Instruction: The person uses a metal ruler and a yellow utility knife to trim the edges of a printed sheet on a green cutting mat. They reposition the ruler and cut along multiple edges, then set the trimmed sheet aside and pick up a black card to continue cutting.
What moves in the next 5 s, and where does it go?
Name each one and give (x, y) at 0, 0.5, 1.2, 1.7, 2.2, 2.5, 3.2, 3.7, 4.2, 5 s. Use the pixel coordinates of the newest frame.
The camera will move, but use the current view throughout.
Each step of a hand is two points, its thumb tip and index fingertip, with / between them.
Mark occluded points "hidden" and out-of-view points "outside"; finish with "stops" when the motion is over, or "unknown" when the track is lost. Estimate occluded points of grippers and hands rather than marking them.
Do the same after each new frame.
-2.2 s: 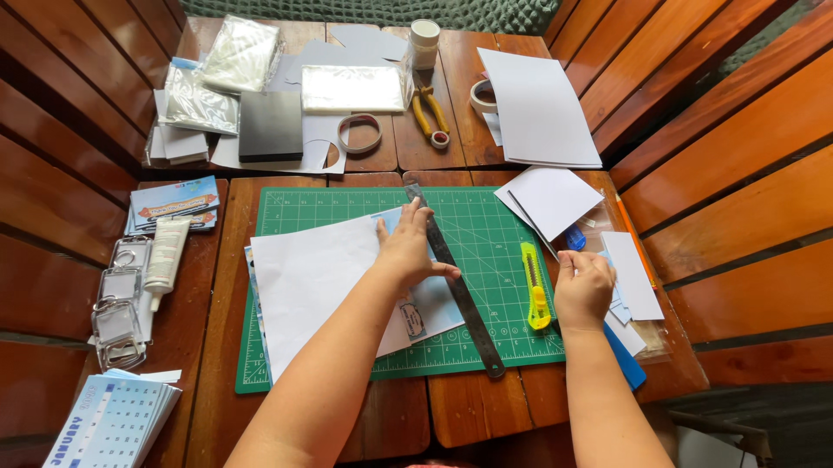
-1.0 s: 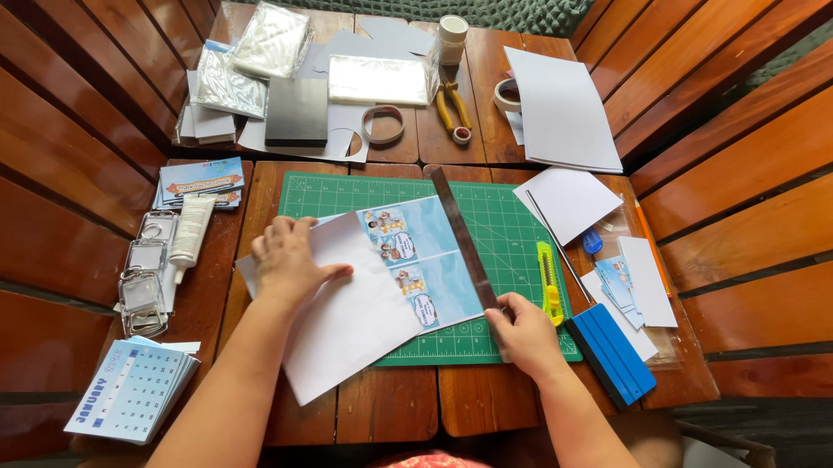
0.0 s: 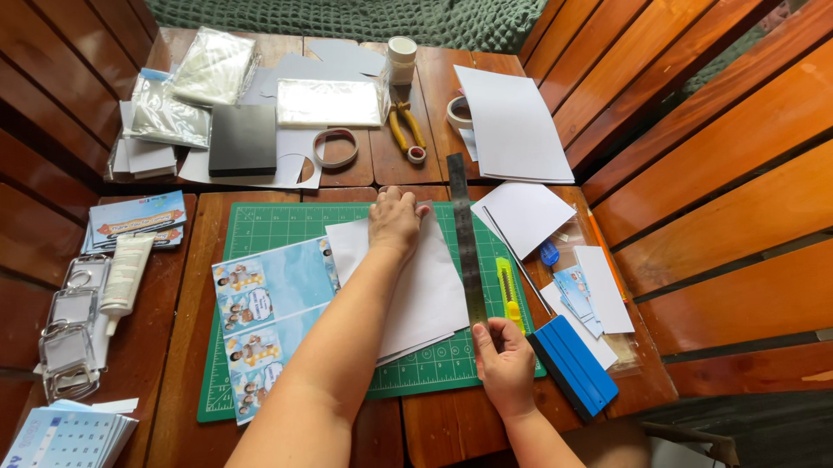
metal ruler: (469, 254) (467, 249) (390, 204) (365, 220) (424, 172) (426, 177) (438, 175) (447, 155) (340, 279) (353, 298)
white paper sheet: (401, 282) (401, 278) (429, 256) (435, 256) (423, 260) stops
blue printed sheet: (299, 309) (327, 314) (351, 296) (350, 297) (353, 314) (355, 319) (350, 321) (354, 312) (345, 311) (349, 321)
left hand: (426, 205)/(413, 210) (311, 255)/(296, 235) (337, 294)/(307, 266) (335, 298)/(305, 268) (379, 283)/(366, 242) (381, 289)/(365, 249) (381, 292)/(361, 248) (374, 270)/(348, 236) (340, 283)/(318, 241) (363, 297)/(340, 251)
right hand: (477, 328)/(477, 334) (477, 328)/(478, 328) (420, 262)/(424, 270) (411, 272)/(417, 277) (447, 225)/(448, 231) (446, 226)/(447, 232) (453, 220)/(455, 225) (459, 215)/(456, 221) (376, 344)/(370, 328) (381, 382)/(387, 348)

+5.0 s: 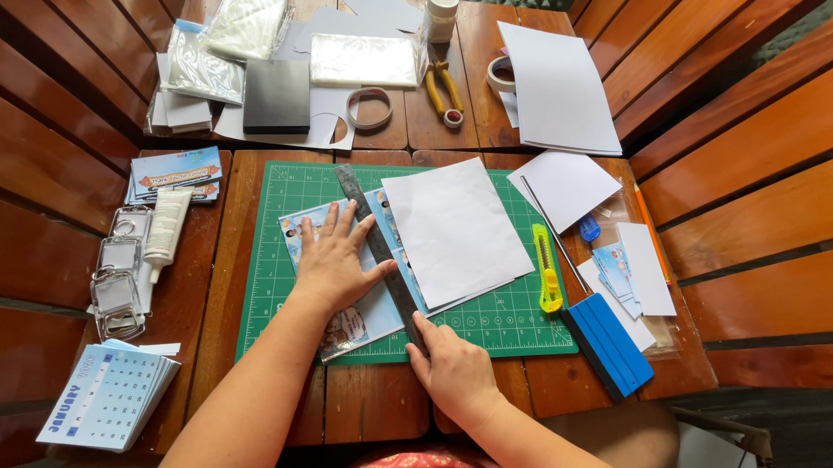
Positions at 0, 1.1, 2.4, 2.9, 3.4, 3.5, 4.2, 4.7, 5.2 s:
blue printed sheet: (380, 286) (379, 270) stops
left hand: (395, 263)/(373, 216) (398, 281)/(371, 209) stops

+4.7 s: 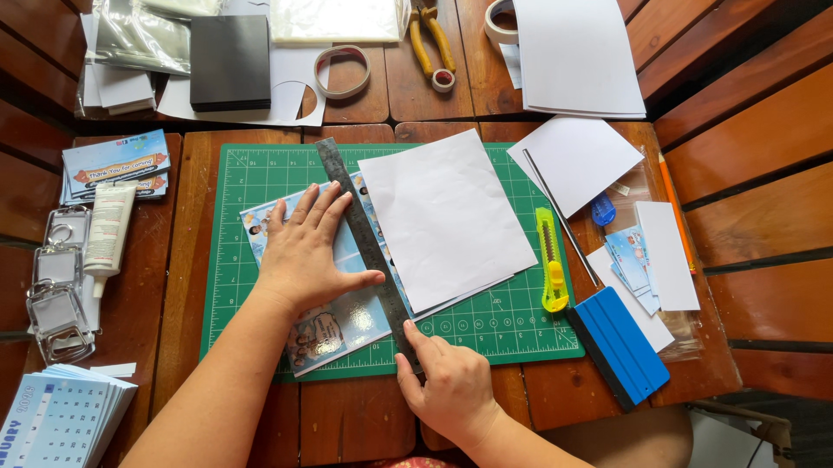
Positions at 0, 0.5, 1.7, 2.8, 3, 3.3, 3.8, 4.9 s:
yellow utility knife: (551, 259) (551, 259) (551, 259) (552, 251) (554, 239) (458, 207) (379, 199) (352, 197)
left hand: (383, 280)/(348, 195) (383, 279)/(348, 195) (383, 279)/(348, 194) (389, 300)/(344, 195) stops
right hand: (400, 357)/(406, 322) (401, 357)/(407, 322) (401, 354)/(405, 323) (546, 260)/(565, 240) (546, 245)/(560, 230) (448, 230)/(460, 178) (375, 200)/(375, 172) (366, 200)/(362, 172)

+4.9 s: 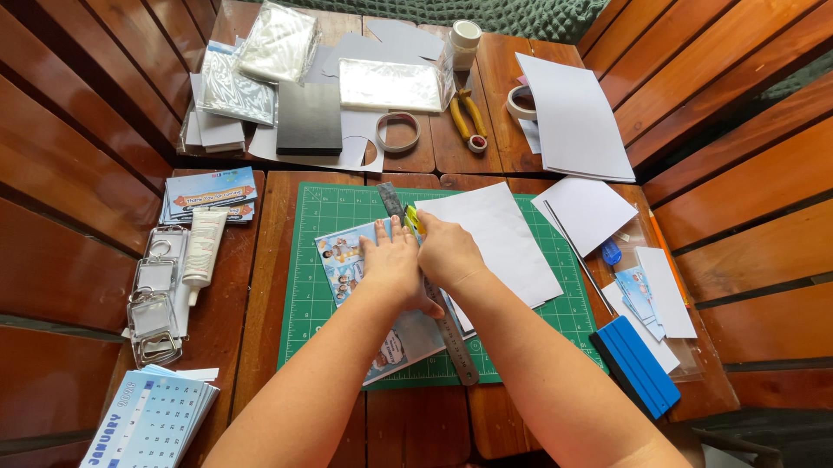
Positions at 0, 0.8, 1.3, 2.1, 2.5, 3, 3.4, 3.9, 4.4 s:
yellow utility knife: (419, 231) (419, 235) (429, 265) (456, 329) (471, 361) (484, 371) (470, 273) (420, 230) (418, 232)
right hand: (427, 235)/(420, 212) (426, 239)/(416, 217) (440, 266)/(428, 242) (468, 340)/(456, 305) (486, 381)/(475, 337) (499, 397)/(487, 355) (479, 287)/(467, 257) (428, 234)/(423, 214) (422, 235)/(419, 218)

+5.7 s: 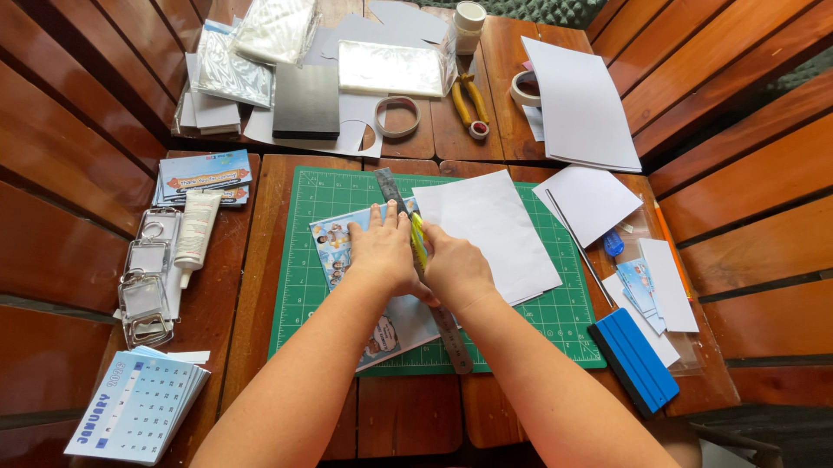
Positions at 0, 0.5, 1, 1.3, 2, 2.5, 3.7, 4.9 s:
yellow utility knife: (420, 244) (436, 285) (456, 332) (465, 350) (493, 359) (421, 221) (417, 226) (456, 333)
right hand: (425, 243)/(423, 227) (445, 289)/(440, 269) (470, 346)/(462, 313) (483, 371)/(473, 333) (503, 377)/(491, 349) (426, 229)/(423, 206) (420, 231)/(415, 211) (473, 353)/(462, 314)

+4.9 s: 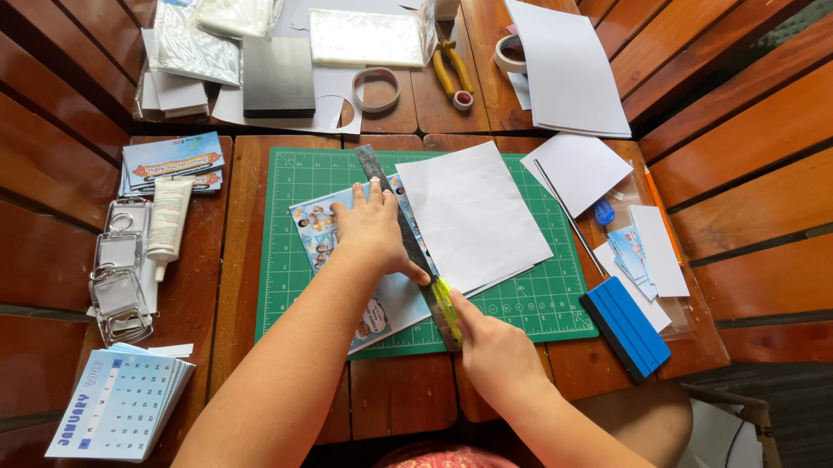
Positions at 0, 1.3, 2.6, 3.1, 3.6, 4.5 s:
yellow utility knife: (448, 309) (407, 198) (408, 226) (436, 283) (455, 321) (434, 222)
left hand: (430, 286)/(388, 192) (431, 282)/(389, 196) (418, 273)/(389, 195) (431, 278)/(389, 195) stops
right hand: (465, 329)/(453, 290) (414, 209)/(407, 183) (414, 229)/(410, 205) (448, 294)/(438, 266) (472, 344)/(461, 305) (441, 238)/(433, 207)

